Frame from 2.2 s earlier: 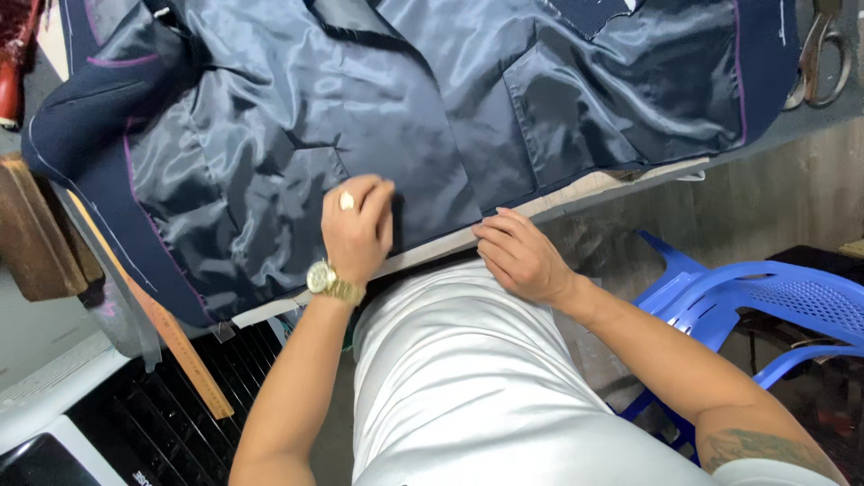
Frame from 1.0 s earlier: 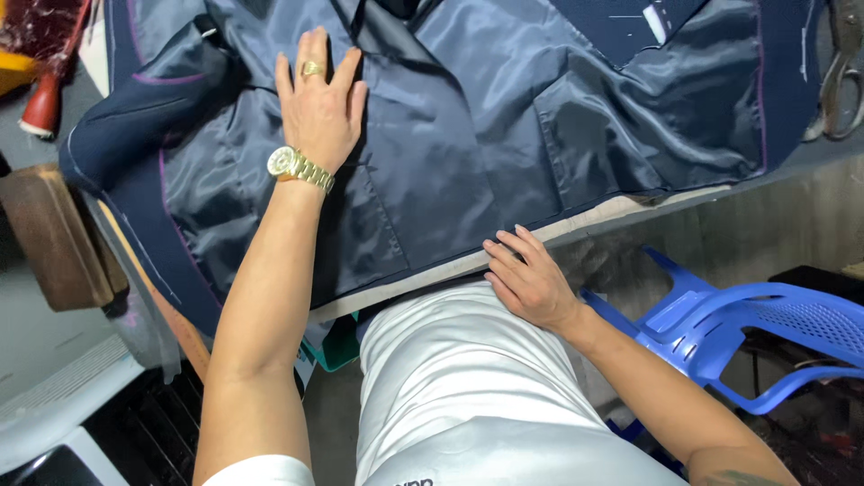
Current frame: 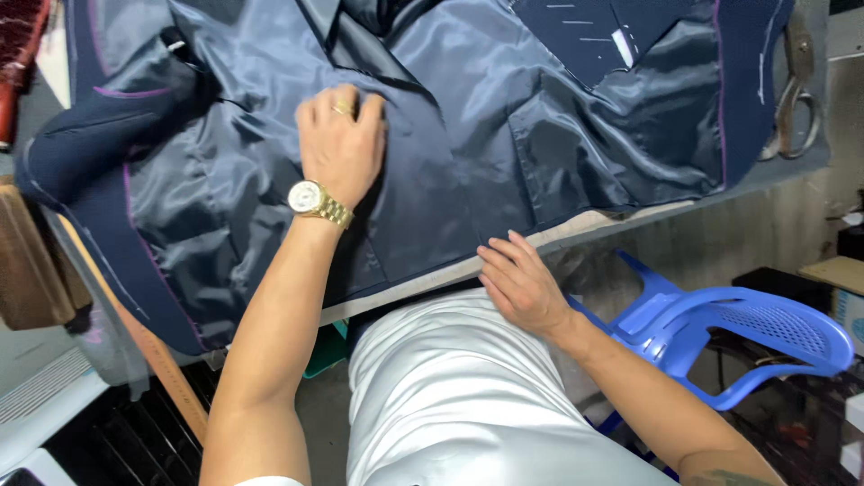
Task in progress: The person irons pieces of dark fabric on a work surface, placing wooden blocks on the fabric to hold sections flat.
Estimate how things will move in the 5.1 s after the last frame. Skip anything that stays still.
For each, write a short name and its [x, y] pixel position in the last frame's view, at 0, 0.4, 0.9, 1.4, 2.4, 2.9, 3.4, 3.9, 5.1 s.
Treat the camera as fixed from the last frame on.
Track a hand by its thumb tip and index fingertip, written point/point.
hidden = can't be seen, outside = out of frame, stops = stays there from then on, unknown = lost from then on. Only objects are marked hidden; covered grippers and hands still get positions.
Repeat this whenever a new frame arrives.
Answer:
navy jacket with satin lining: [416, 128] [418, 135] [417, 146] [412, 144] [424, 140] stops
left hand: [383, 122]/[380, 114] [446, 249]/[447, 238] [402, 255]/[403, 254] [387, 273]/[388, 277] [427, 273]/[424, 268] [393, 284]/[395, 275] [365, 283]/[368, 274] [317, 301]/[315, 295] [382, 249]/[373, 233]
right hand: [480, 275]/[480, 264] [511, 262]/[511, 253] [486, 273]/[484, 265] [483, 281]/[480, 272] [482, 234]/[474, 224] [475, 245]/[470, 235] [490, 240]/[487, 226] [532, 252]/[530, 249] [393, 279]/[381, 259]

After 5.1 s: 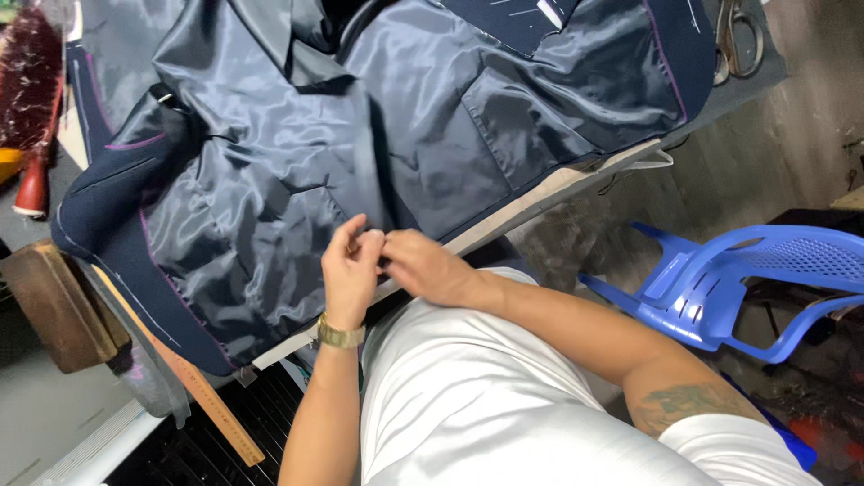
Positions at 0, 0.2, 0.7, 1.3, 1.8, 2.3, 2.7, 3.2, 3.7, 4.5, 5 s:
left hand: [373, 236]/[364, 224] [340, 242]/[327, 233] [408, 202]/[412, 181] [428, 153]/[409, 127] [328, 234]/[308, 226] [346, 261]/[337, 265] [370, 259]/[354, 266] [402, 255]/[396, 245] [389, 220]/[386, 208] [348, 112]/[346, 86] [458, 80]/[474, 61]
right hand: [388, 261]/[373, 245] [403, 294]/[388, 281] [457, 230]/[456, 214] [457, 119]/[456, 102] [428, 199]/[426, 190] [451, 245]/[451, 238] [469, 251]/[463, 249] [466, 255]/[462, 247] [466, 231]/[464, 225] [455, 238]/[456, 228] [454, 246]/[453, 233]

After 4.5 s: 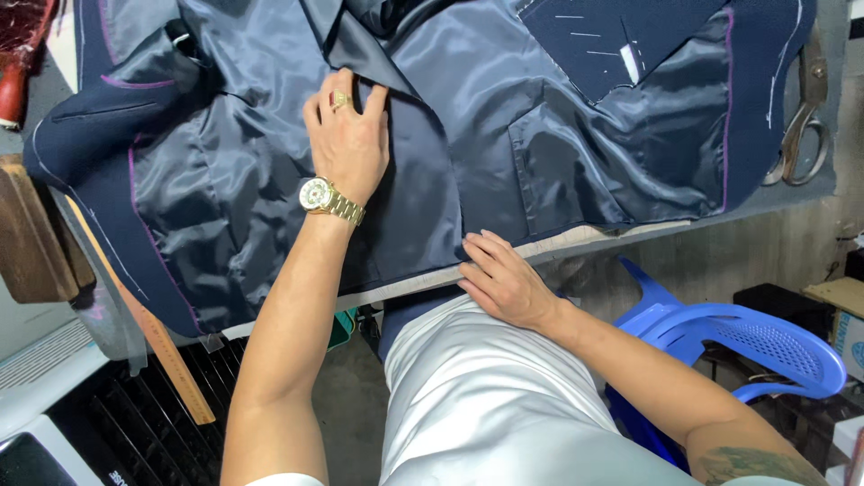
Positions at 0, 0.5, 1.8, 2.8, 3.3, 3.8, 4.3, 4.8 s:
navy jacket with satin lining: [421, 135] [429, 135] [440, 115] [426, 144] [428, 146] [424, 143] [427, 144] [436, 146]
left hand: [381, 116]/[387, 90] [509, 117]/[532, 104] [426, 145]/[433, 126] [421, 193]/[411, 170] [416, 229]/[416, 210] [451, 282]/[441, 260] [424, 232]/[429, 216] [438, 150]/[466, 123]
right hand: [459, 281]/[463, 270] [455, 287]/[458, 274] [473, 161]/[469, 156] [484, 289]/[480, 280] [461, 290]/[451, 278] [473, 304]/[466, 294] [474, 290]/[472, 280] [482, 290]/[480, 282]

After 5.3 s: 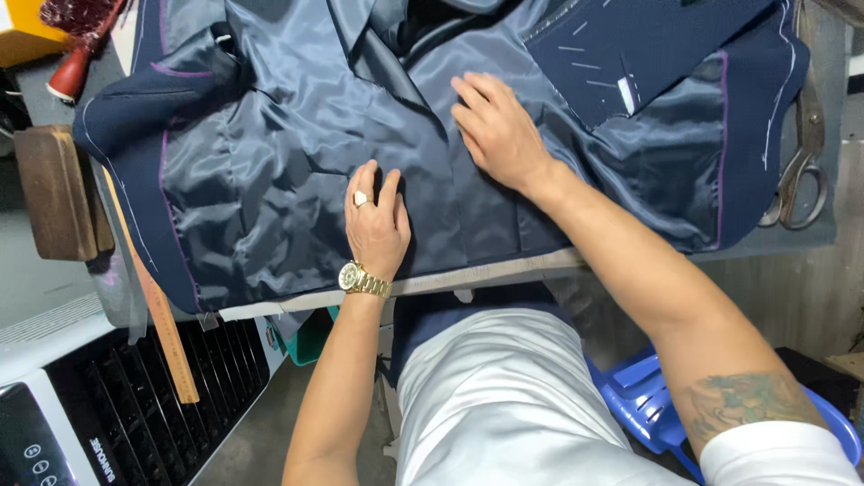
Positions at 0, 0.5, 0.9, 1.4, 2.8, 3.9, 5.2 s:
navy jacket with satin lining: [432, 151] [426, 132] [430, 128] [428, 144] [433, 152] [415, 160] [418, 154]
left hand: [390, 193]/[395, 172] [338, 142]/[344, 110] [355, 147]/[362, 129] [391, 230]/[401, 218] [444, 271]/[445, 264] [386, 285]/[384, 279] [378, 277]/[377, 270]
right hand: [464, 119]/[464, 116] [462, 99]/[461, 94] [406, 107]/[403, 86] [487, 183]/[485, 172] [507, 268]/[498, 259] [451, 264]/[446, 269] [402, 238]/[392, 232]

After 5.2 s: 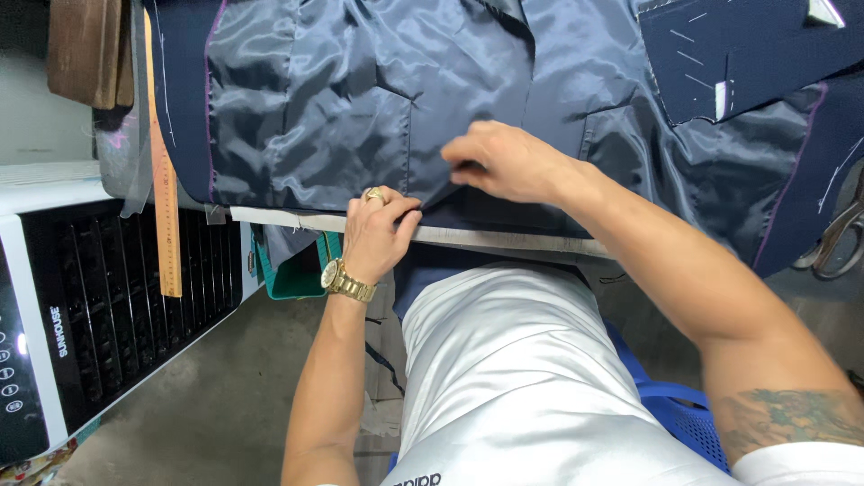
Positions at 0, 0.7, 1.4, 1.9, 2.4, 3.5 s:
navy jacket with satin lining: [502, 92] [501, 92] [449, 76] [454, 66] [461, 56] [520, 106]
left hand: [416, 212]/[417, 205] [442, 245]/[448, 231] [168, 183]/[168, 173] [216, 221]/[220, 222] [243, 230]/[252, 235] [276, 279]/[269, 283]
right hand: [459, 176]/[450, 167] [512, 246]/[516, 239] [441, 165]/[435, 158] [290, 97]/[283, 97] outside outside

